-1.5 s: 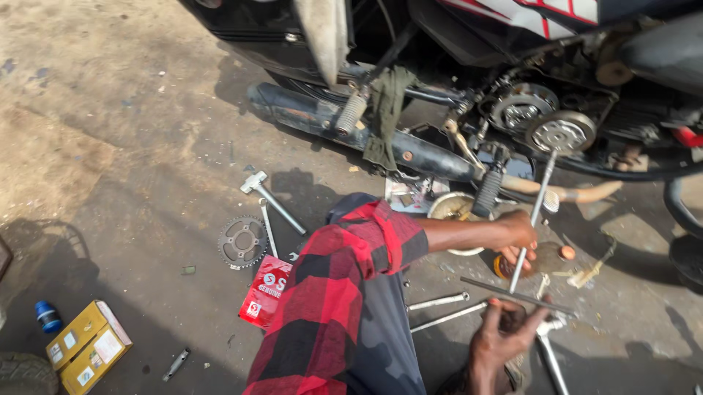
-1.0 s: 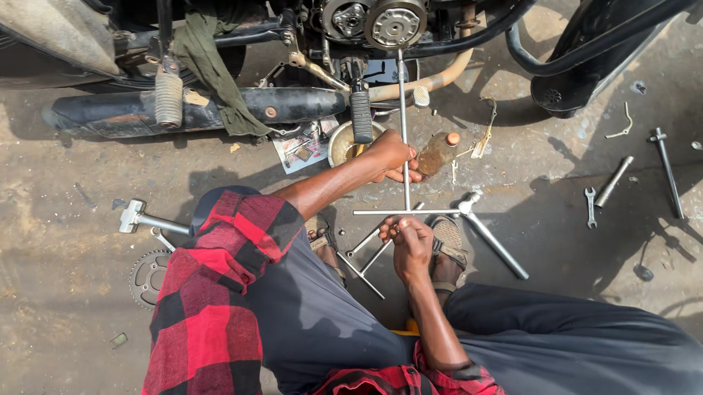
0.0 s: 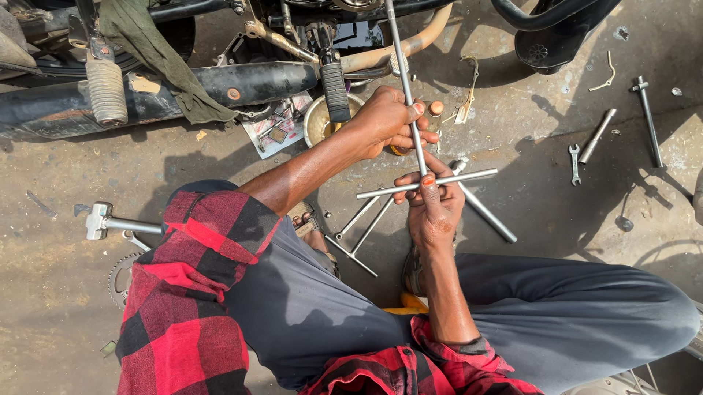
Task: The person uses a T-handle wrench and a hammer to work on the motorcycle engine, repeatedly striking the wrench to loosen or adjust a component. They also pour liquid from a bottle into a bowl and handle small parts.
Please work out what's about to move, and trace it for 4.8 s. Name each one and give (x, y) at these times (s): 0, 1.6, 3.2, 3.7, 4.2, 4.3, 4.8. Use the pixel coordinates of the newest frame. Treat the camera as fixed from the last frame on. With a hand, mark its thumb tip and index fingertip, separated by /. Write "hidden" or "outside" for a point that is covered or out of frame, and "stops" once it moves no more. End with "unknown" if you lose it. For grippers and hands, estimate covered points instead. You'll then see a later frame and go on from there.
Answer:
long steel T-handle wrench: (411, 112) (409, 99) (402, 25) (411, 24) (419, 67) (420, 78) (419, 88)
ball-peen hammer with steel handle: (475, 201) (475, 201) hidden hidden hidden hidden (437, 200)
left hand: (420, 105)/(422, 113) (419, 96)/(420, 104) (422, 18)/(415, 52) (422, 18)/(420, 48) (419, 28)/(424, 52) (417, 29)/(425, 53) (413, 27)/(423, 52)

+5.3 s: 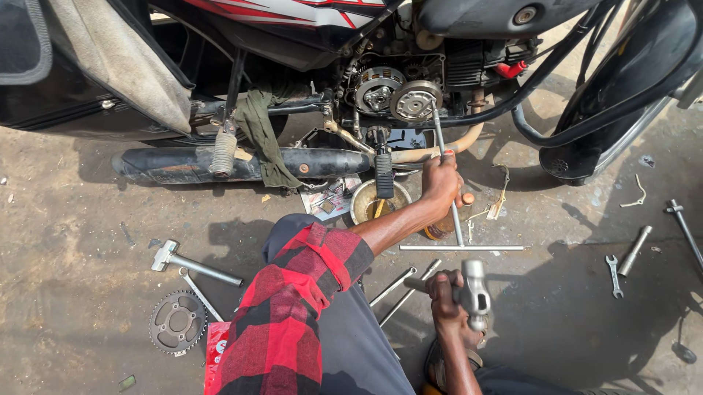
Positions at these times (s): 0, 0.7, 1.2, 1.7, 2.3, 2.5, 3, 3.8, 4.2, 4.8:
long steel T-handle wrench: (451, 195) (447, 193) (444, 191) (436, 192) (432, 192) stops
ball-peen hammer with steel handle: (456, 292) (455, 298) (451, 302) (440, 301) (442, 325) (438, 310) (429, 311) (428, 326) (432, 310) (426, 299)
left hand: (450, 148)/(456, 165) (450, 149)/(456, 166) (444, 152)/(448, 170) (439, 151)/(444, 169) (437, 150)/(442, 171) (437, 148)/(441, 167) stops
right hand: (442, 275)/(444, 286) (442, 283)/(442, 295) (436, 291)/(439, 297) (425, 293)/(427, 297) (425, 289)/(429, 303) (420, 288)/(424, 299) (412, 289)/(417, 299) (409, 299)/(413, 305) (411, 292)/(414, 294) (433, 277)/(434, 276)

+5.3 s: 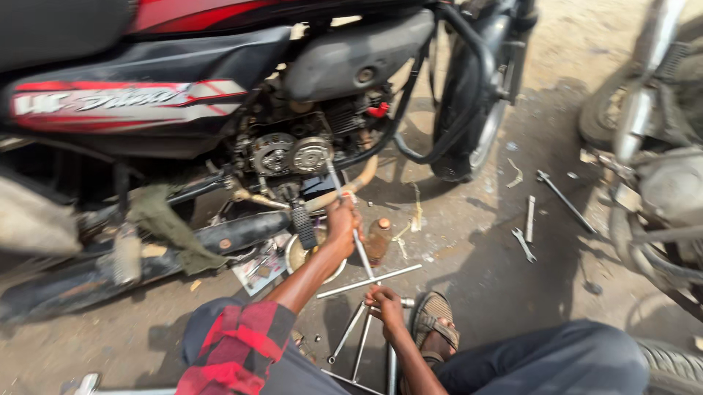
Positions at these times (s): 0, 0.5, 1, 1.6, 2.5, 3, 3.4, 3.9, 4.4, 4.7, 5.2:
long steel T-handle wrench: (355, 233) (352, 235) (353, 223) (356, 230) (356, 220) (360, 225) (374, 238) (379, 240) (366, 225) (358, 221) (379, 236)
left hand: (348, 195)/(354, 205) (347, 199)/(350, 210) (326, 196)/(317, 198) (312, 202)/(285, 200) (310, 211)/(306, 207) (312, 216)/(305, 211) (312, 216)/(304, 209) (310, 216)/(304, 211) (304, 203)/(305, 206) (303, 201)/(303, 195) (304, 207)/(301, 205)
right hand: (372, 286)/(367, 282) (381, 256)/(351, 247) (372, 251)/(356, 241) (374, 261)/(358, 250) (376, 263)/(359, 250) (377, 278)/(363, 260) (392, 298)/(382, 281) (398, 297)/(392, 287) (387, 268)/(373, 257) (376, 264)/(361, 250) (401, 285)/(403, 290)

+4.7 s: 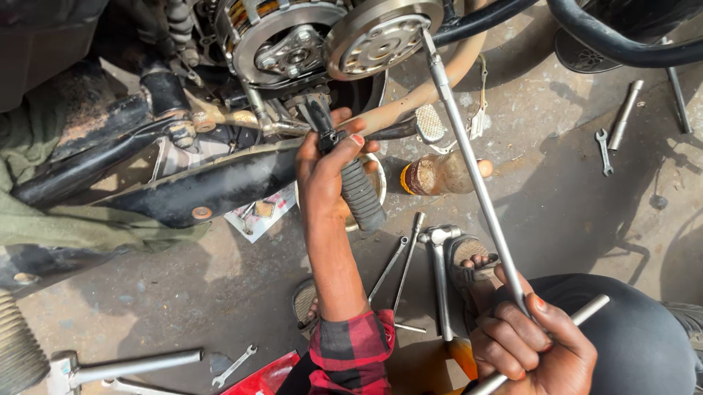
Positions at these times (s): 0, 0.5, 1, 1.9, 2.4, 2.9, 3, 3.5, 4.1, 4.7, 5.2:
long steel T-handle wrench: (483, 195) (492, 200) (483, 208) (478, 209) (491, 214) (498, 208) (503, 210) (496, 250) (428, 197) (407, 189) (409, 166)
ball-peen hammer with steel handle: (440, 270) (440, 270) (440, 270) (440, 270) (440, 270) (440, 270) (440, 270) (440, 270) (438, 254) stops
left hand: (359, 137)/(351, 117) (357, 143)/(348, 138) (357, 141)/(346, 135) (355, 147)/(341, 136) (355, 145)/(348, 138) (387, 156)/(356, 86) (416, 185)/(429, 112) (517, 266)/(526, 246) (481, 211)/(435, 192) (453, 200)/(413, 194) (452, 164)/(436, 149)
right hand: (540, 302)/(502, 267) (551, 311)/(564, 329) (549, 316)/(552, 341) (551, 338)/(547, 354) (536, 300)/(542, 297) (525, 244)/(495, 230) (525, 252)/(497, 233) (615, 244)/(539, 254) (437, 266)/(454, 250) (443, 267)/(458, 252) (430, 265)/(447, 257)

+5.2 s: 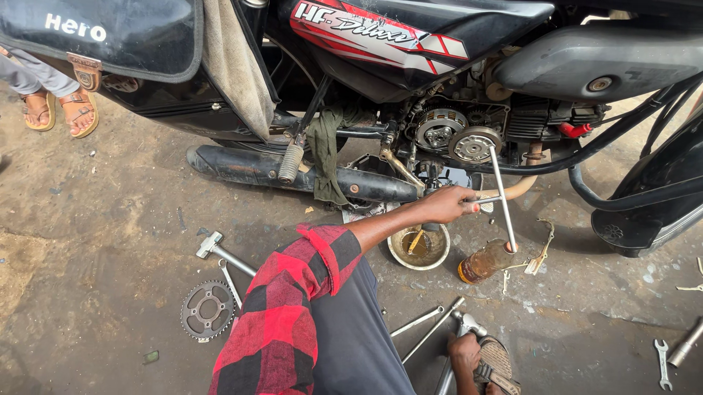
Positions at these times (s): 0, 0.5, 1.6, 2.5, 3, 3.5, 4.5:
long steel T-handle wrench: (459, 205) (451, 207) (444, 201) stops
ball-peen hammer with steel handle: (458, 349) (462, 347) (484, 343) (481, 304) (474, 299) (469, 305) (463, 288)
left hand: (481, 210)/(478, 207) (486, 205)/(475, 210) (477, 201)/(471, 206) (474, 193)/(459, 202) stops
right hand: (448, 330)/(464, 338) (463, 323)/(458, 325) (511, 317)/(491, 327) (483, 294)/(471, 293) (468, 292)/(463, 289) (467, 297)/(467, 289) (457, 284)/(454, 279)

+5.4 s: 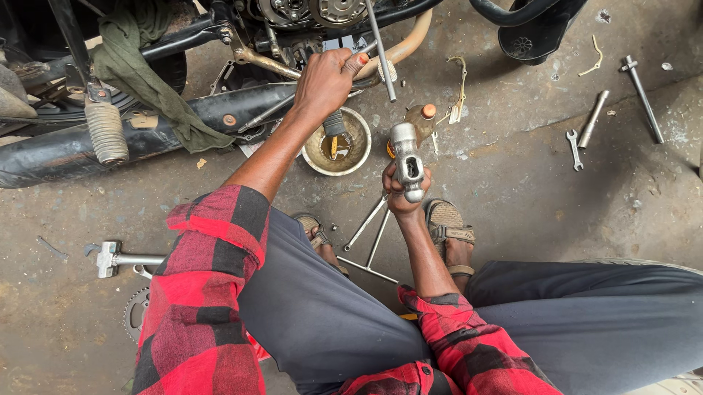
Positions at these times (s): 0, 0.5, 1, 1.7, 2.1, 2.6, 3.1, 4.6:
long steel T-handle wrench: (327, 75) (327, 76) (328, 75) (319, 89) (354, 125) (368, 152) (383, 132) (403, 122)
ball-peen hammer with steel handle: (405, 172) (404, 170) (410, 171) (405, 173) (436, 207) (400, 251) (393, 245) (393, 245)
left hand: (364, 58)/(352, 82) (363, 59)/(351, 82) (364, 60)/(354, 78) (364, 68)/(344, 83) (396, 135)/(370, 134) (401, 173)/(402, 163) (400, 158)/(413, 152) (396, 93)/(379, 49)
right hand: (396, 188)/(389, 173) (393, 186)/(387, 174) (428, 164)/(404, 166) (385, 166)/(387, 175) (437, 177)/(433, 187) (397, 219)/(401, 226) (421, 168)/(402, 163) (420, 157)/(405, 135)

